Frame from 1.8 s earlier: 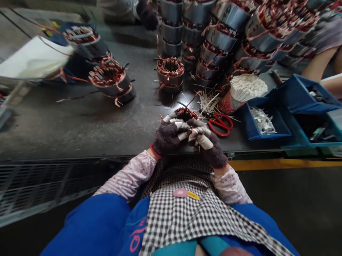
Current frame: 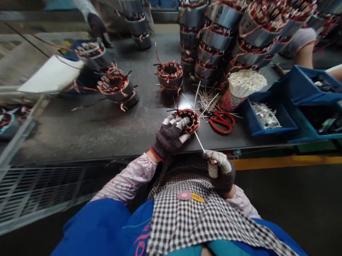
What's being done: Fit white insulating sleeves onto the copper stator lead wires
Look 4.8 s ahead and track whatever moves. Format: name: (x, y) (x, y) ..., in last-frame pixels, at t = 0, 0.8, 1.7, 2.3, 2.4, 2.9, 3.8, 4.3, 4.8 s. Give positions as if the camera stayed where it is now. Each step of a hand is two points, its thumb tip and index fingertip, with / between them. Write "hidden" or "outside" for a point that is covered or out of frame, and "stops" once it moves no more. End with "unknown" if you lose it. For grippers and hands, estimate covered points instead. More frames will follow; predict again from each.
white insulating sleeve: (200, 142) (189, 139) (200, 151) (197, 146) (196, 146) hidden hidden hidden hidden
left hand: (187, 133)/(189, 122) (182, 128)/(190, 114) (181, 128)/(185, 124) (179, 129)/(184, 126) (179, 129)/(184, 126) (181, 129)/(186, 125) (186, 131)/(189, 126) (187, 131)/(190, 126) (192, 136)/(191, 130)
right hand: (203, 163)/(200, 160) (189, 157)/(185, 155) (191, 141)/(182, 139) unknown

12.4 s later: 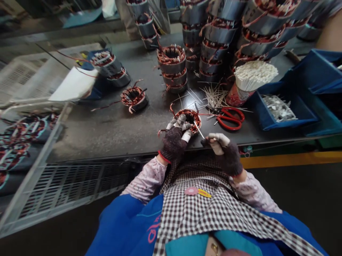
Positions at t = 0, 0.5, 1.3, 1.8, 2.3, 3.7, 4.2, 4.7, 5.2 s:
white insulating sleeve: (199, 131) (202, 142) hidden hidden (197, 134) hidden hidden hidden hidden
white insulating sleeve: hidden hidden hidden hidden hidden hidden (249, 117) (196, 137) (195, 129)
left hand: (186, 130)/(189, 124) (188, 132)/(190, 122) (190, 129)/(193, 126) (190, 132)/(195, 128) (192, 134)/(194, 132) (184, 138)/(190, 133) (189, 132)/(190, 129) (187, 129)/(185, 125) (189, 128)/(191, 129)
right hand: (208, 141)/(202, 139) (209, 155)/(202, 153) (193, 130)/(191, 131) (194, 135)/(192, 136) (194, 137)/(198, 141) (250, 94)/(252, 94) (252, 111)/(255, 118) (202, 141)/(205, 142) (191, 132)/(191, 132)

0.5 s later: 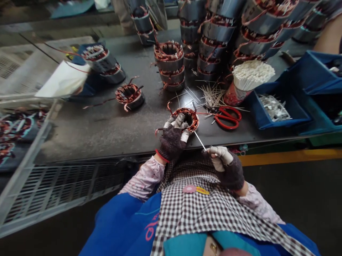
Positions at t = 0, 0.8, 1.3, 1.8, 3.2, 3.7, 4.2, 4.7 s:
white insulating sleeve: (200, 142) hidden hidden (196, 134) hidden hidden hidden hidden
white insulating sleeve: hidden hidden hidden hidden hidden (247, 117) (195, 137) (193, 129)
left hand: (186, 131)/(188, 122) (188, 129)/(191, 126) (188, 132)/(194, 128) (190, 133)/(192, 132) (183, 138)/(189, 132) (188, 131)/(188, 129) (185, 129)/(184, 125) (188, 128)/(189, 128)
right hand: (208, 155)/(201, 152) (191, 130)/(189, 130) (192, 134)/(190, 135) (193, 137)/(196, 141) (248, 94)/(250, 94) (250, 110)/(253, 117) (200, 141)/(203, 142) (189, 131)/(189, 132)

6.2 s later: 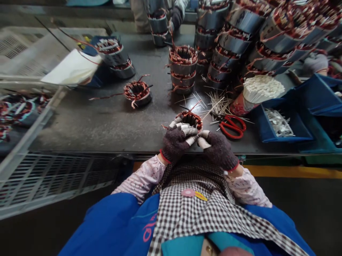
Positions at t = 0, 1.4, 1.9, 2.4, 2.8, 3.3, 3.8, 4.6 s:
copper-wound stator: (190, 123) (197, 125) (194, 126) (193, 126) (192, 126) (194, 126) (192, 126) (190, 124)
white insulating sleeve: hidden hidden (201, 149) (196, 149) (200, 149) (198, 150) (193, 133) hidden
left hand: (194, 135)/(197, 134) (196, 150)/(206, 134) (186, 128)/(188, 126) (187, 129)/(188, 118) (187, 131)/(188, 121) (192, 133)/(195, 117) (182, 132)/(190, 121) (191, 136)/(194, 134)
right hand: (196, 141)/(194, 144) (268, 100)/(264, 100) (202, 170)/(199, 167) (196, 172)/(192, 168) (203, 168)/(198, 163) (202, 164)/(196, 158) (195, 149)/(190, 146) (192, 136)/(193, 137)

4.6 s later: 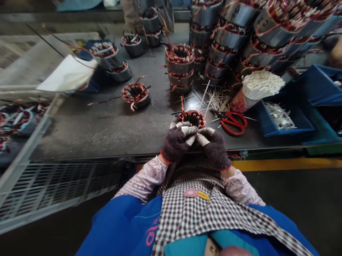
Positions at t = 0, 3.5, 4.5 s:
red-handled scissors: (231, 122) hidden (220, 120)
left hand: (193, 134)/(196, 133) (192, 138)/(187, 116) unknown

